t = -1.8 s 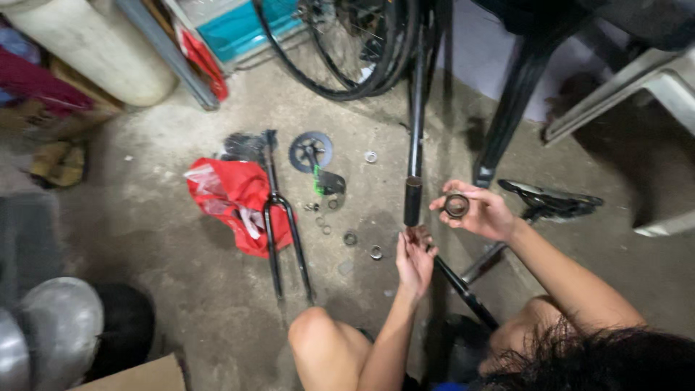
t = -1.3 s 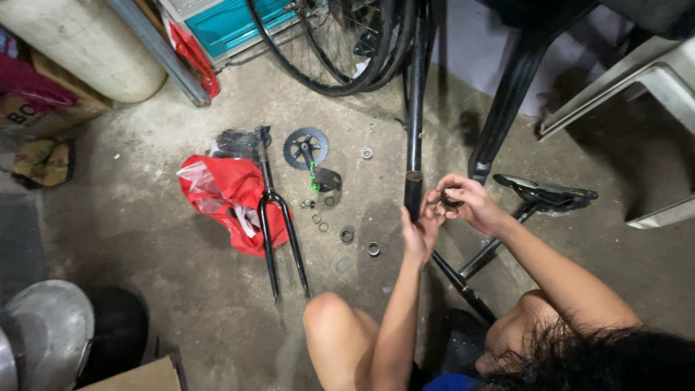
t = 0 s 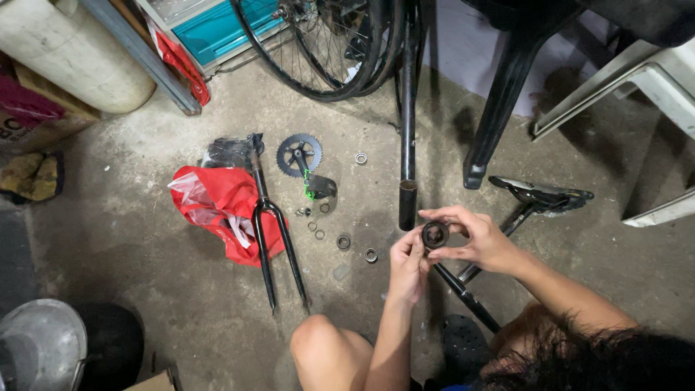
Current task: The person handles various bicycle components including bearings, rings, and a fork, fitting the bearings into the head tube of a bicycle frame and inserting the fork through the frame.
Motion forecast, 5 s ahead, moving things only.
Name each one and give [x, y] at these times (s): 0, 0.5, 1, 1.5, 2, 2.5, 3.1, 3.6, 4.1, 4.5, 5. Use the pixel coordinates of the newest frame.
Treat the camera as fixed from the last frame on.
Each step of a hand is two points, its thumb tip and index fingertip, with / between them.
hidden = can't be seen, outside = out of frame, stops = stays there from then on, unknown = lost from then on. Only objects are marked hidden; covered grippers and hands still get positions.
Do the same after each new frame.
black headset bearing cup: [434, 235] [430, 236] [425, 230] [424, 229] [420, 226] [419, 231] [427, 240] [423, 238] [434, 244] [436, 244] [427, 239]
left hand: [418, 238]/[430, 230] [413, 238]/[431, 223] [407, 230]/[427, 224] [409, 232]/[424, 229] [414, 234]/[421, 234] [413, 236]/[420, 234] [428, 252]/[420, 245] [423, 249]/[422, 238] [439, 256]/[427, 230] [446, 258]/[432, 229] [422, 250]/[420, 227]
right hand: [435, 255]/[432, 216] [431, 253]/[434, 221] [426, 248]/[427, 214] [428, 246]/[428, 232] [427, 243]/[427, 231] [427, 250]/[424, 234] [442, 242]/[432, 224] [439, 238]/[435, 228] [438, 243]/[435, 232] [441, 244]/[439, 229] [442, 240]/[433, 227]

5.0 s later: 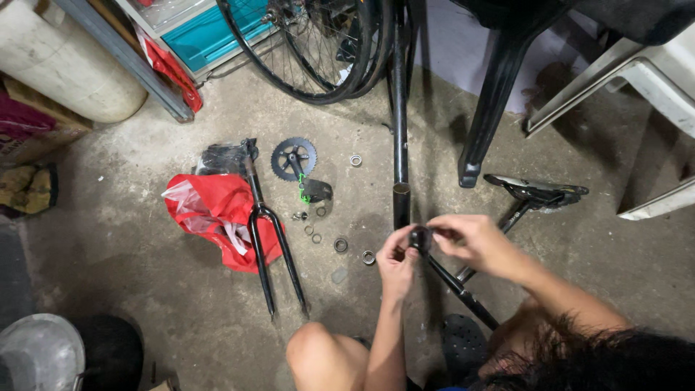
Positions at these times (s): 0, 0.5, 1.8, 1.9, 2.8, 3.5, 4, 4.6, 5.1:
black headset bearing cup: [420, 239] [412, 236] [419, 249] [414, 248] [420, 245] [427, 251] [423, 238] [374, 196] [386, 161]
left hand: [415, 250]/[413, 228] [423, 250]/[403, 221] [415, 249]/[420, 235] [402, 245]/[415, 231] [402, 233]/[414, 236] [411, 228]/[420, 242] [407, 230]/[421, 229] [357, 195]/[368, 185] [379, 165]/[379, 146]
right hand: [435, 240]/[426, 227] [462, 228]/[442, 230] [427, 255]/[408, 247] [426, 256]/[409, 244] [429, 243]/[425, 234] [432, 248]/[428, 240] [429, 238]/[426, 224] [426, 205]/[420, 183] [399, 173]/[397, 157]

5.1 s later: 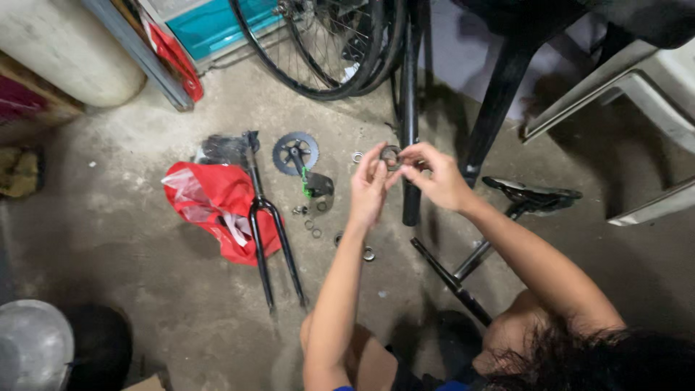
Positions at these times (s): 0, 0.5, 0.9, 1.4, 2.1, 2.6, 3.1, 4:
black headset bearing cup: [391, 157] [397, 166] [405, 166] [404, 166] [412, 163] [412, 170] [404, 165] [402, 164]
left hand: [384, 161]/[384, 143] [386, 167]/[387, 153] [397, 179]/[392, 168] [409, 177]/[402, 172] [404, 178]/[395, 168] [412, 188]/[410, 170] [408, 176]/[401, 168] [391, 162]/[401, 161]
right hand: [404, 170]/[402, 154] [410, 171]/[405, 161] [415, 169]/[409, 163] [413, 165]/[410, 166] [425, 153]/[416, 157] [422, 152]/[415, 164] [413, 160]/[407, 165] [410, 163]/[408, 165]

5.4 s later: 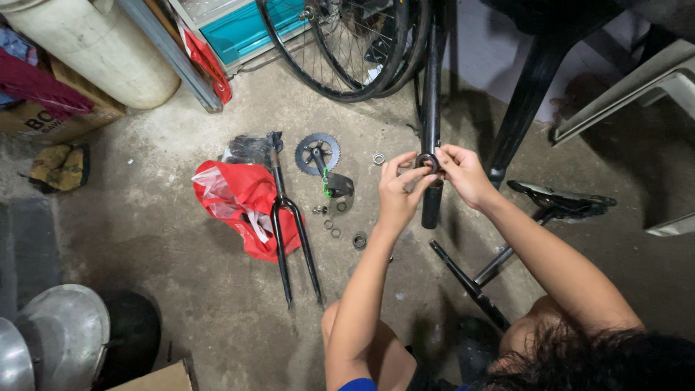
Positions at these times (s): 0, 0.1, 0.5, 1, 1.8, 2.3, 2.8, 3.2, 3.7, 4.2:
left hand: [433, 178]/[428, 166] [431, 178]/[427, 167] [426, 175]/[423, 166] [421, 173]/[421, 166] [430, 173]/[421, 162] [417, 167]/[408, 159] [416, 169]/[413, 164] [416, 169]/[414, 169] [419, 169]/[415, 171] [419, 168]/[418, 176]
right hand: [440, 152]/[431, 159] [438, 152]/[431, 160] [436, 152]/[428, 162] [435, 157]/[429, 164] [435, 156]/[427, 156] [431, 161]/[426, 162] [428, 169]/[424, 169] [426, 167]/[430, 172] [427, 163]/[427, 170] [433, 166]/[427, 149]

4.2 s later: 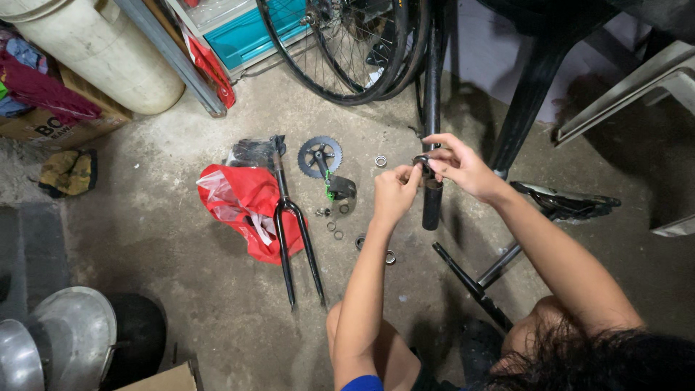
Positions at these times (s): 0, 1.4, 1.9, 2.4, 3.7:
black headset bearing cup: [424, 166] [433, 170] [432, 171] [434, 172] [429, 152]
left hand: [419, 167]/[418, 174] [427, 171]/[422, 166] [431, 173]/[425, 159] [434, 174]/[423, 158] [440, 164]/[432, 156]
right hand: [433, 165]/[427, 148] [433, 152]/[427, 168] [429, 154]/[430, 170] [431, 153]/[433, 169] [442, 141]/[428, 141]

